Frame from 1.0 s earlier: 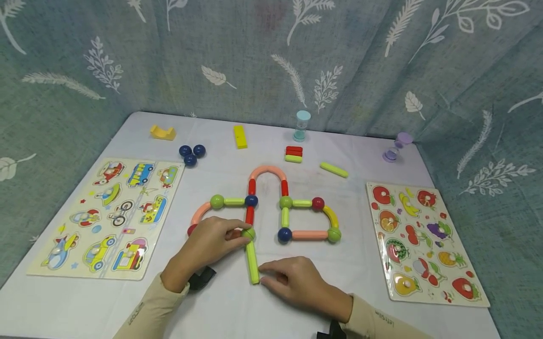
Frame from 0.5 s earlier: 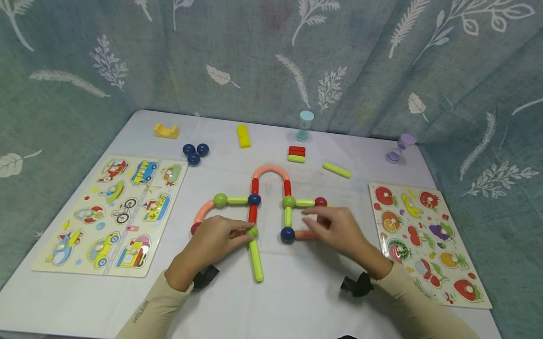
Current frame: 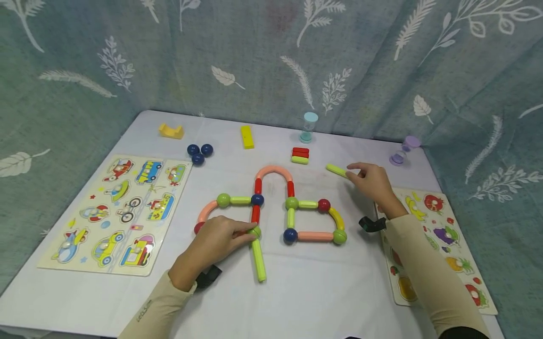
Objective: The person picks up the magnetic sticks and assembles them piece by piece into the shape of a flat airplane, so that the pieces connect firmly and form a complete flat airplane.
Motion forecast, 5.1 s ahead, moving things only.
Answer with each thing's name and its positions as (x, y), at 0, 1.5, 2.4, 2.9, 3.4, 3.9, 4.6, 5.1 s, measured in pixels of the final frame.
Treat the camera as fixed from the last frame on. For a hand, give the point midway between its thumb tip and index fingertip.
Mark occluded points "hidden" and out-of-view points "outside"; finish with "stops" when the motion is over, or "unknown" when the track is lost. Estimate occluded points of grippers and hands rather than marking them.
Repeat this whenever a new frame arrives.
long green magnetic stick: (339, 171) (310, 234) (290, 261) (284, 263) (287, 261) (289, 261) (281, 260) (279, 260)
right hand: (336, 171) (311, 243) (284, 279) (276, 235) (275, 233) (278, 252) (273, 256) (271, 256)

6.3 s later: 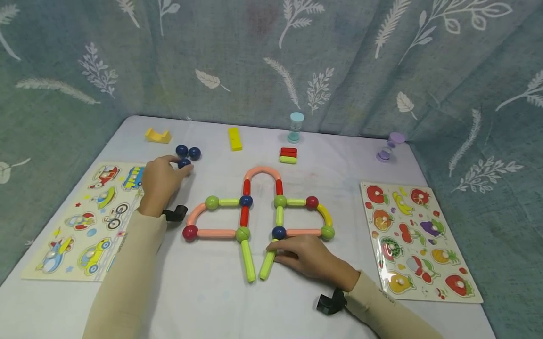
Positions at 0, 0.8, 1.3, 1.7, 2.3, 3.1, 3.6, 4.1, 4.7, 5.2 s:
magnetic stick airplane frame: (263, 209) (263, 209) (263, 209) (263, 209) (263, 209) (263, 209) (262, 209) (263, 205) (262, 195) (262, 188)
long green magnetic stick: (248, 261) (248, 261) (248, 261) (248, 261) (247, 261) (248, 261) (250, 260) (250, 254) (250, 240) (247, 229)
long green magnetic stick: (269, 260) (269, 260) (269, 260) (272, 259) (271, 259) (272, 258) (272, 257) (272, 251) (270, 239) (268, 229)
blue magnetic ball: (184, 164) (239, 255) (253, 286) (260, 286) (260, 286) (261, 287) (260, 285) (260, 279) (258, 264) (254, 253)
left hand: (177, 164) (229, 253) (246, 286) (252, 287) (238, 271) (243, 271) (245, 268) (246, 262) (244, 250) (241, 242)
right hand: (262, 255) (263, 256) (264, 254) (264, 254) (261, 262) (251, 287) (251, 286) (251, 279) (250, 265) (245, 254)

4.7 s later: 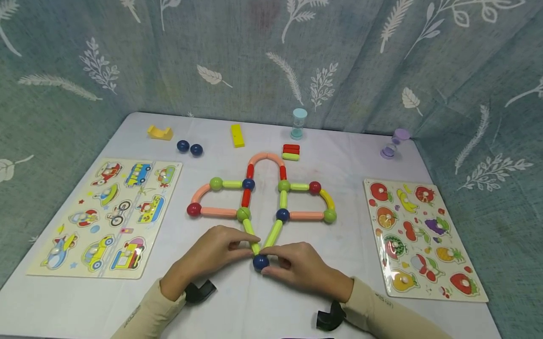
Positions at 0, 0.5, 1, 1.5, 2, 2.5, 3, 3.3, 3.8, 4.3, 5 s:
magnetic stick airplane frame: (265, 192) (264, 185) (264, 180) stops
long green magnetic stick: (252, 238) (249, 227) (250, 219) stops
long green magnetic stick: (272, 237) (270, 227) (270, 220) stops
blue magnetic ball: (260, 262) (257, 251) (258, 243) stops
short red magnetic stick: (291, 151) (291, 151) (291, 151) (291, 151) (291, 151) (291, 150) (294, 151) (301, 155) (287, 188) (273, 251) (264, 259)
left hand: (246, 247) (243, 240) (242, 237) (245, 240) stops
right hand: (252, 262) (247, 252) (249, 243) (257, 227) (286, 160) (285, 153) (289, 156) (296, 158) (283, 193) (269, 257) (257, 269)

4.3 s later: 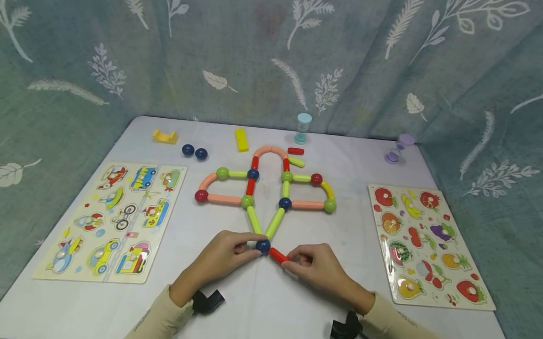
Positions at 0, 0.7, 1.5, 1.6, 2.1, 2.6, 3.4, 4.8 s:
short red magnetic stick: (278, 256) (269, 264) stops
short red magnetic stick: (295, 151) (295, 151) (295, 151) (295, 151) (295, 151) (295, 151) (297, 146) (251, 262)
left hand: (253, 247) (253, 246) (250, 242) (247, 238) (245, 213) (279, 151) (283, 150) (240, 269)
right hand: (274, 262) (263, 273) (260, 245) (255, 242) (250, 246) stops

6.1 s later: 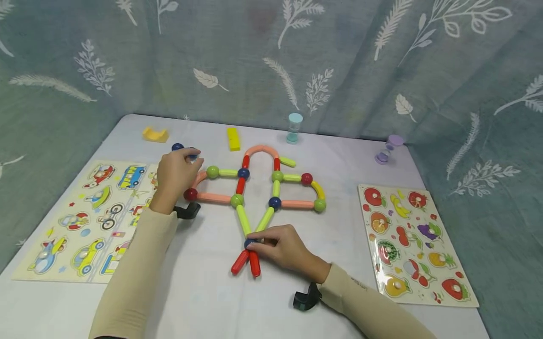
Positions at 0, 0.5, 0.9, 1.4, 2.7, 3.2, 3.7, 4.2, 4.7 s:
blue magnetic ball: (191, 154) (191, 153) (196, 160) (193, 172) (226, 282) (231, 279) stops
left hand: (191, 155) (182, 152) (187, 159) (182, 170) (216, 284) (221, 280) (216, 270) (164, 155) (170, 146)

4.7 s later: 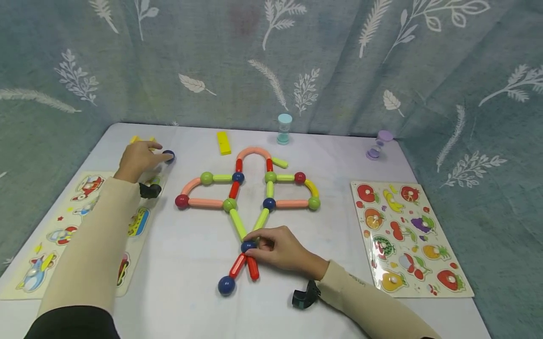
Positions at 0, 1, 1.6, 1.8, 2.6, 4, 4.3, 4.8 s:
blue magnetic ball: (168, 155) (220, 241) (258, 294) (254, 290) stops
short green magnetic stick: (280, 163) (280, 163) (280, 163) (280, 163) (280, 163) (279, 160) (244, 220) (240, 285)
left hand: (158, 153) (209, 242) (249, 296) (247, 293) (242, 284) (269, 164) (237, 223) (234, 288)
right hand: (238, 247) (236, 248) (237, 247) (237, 248) (237, 247) (237, 246) (236, 246) (240, 258)

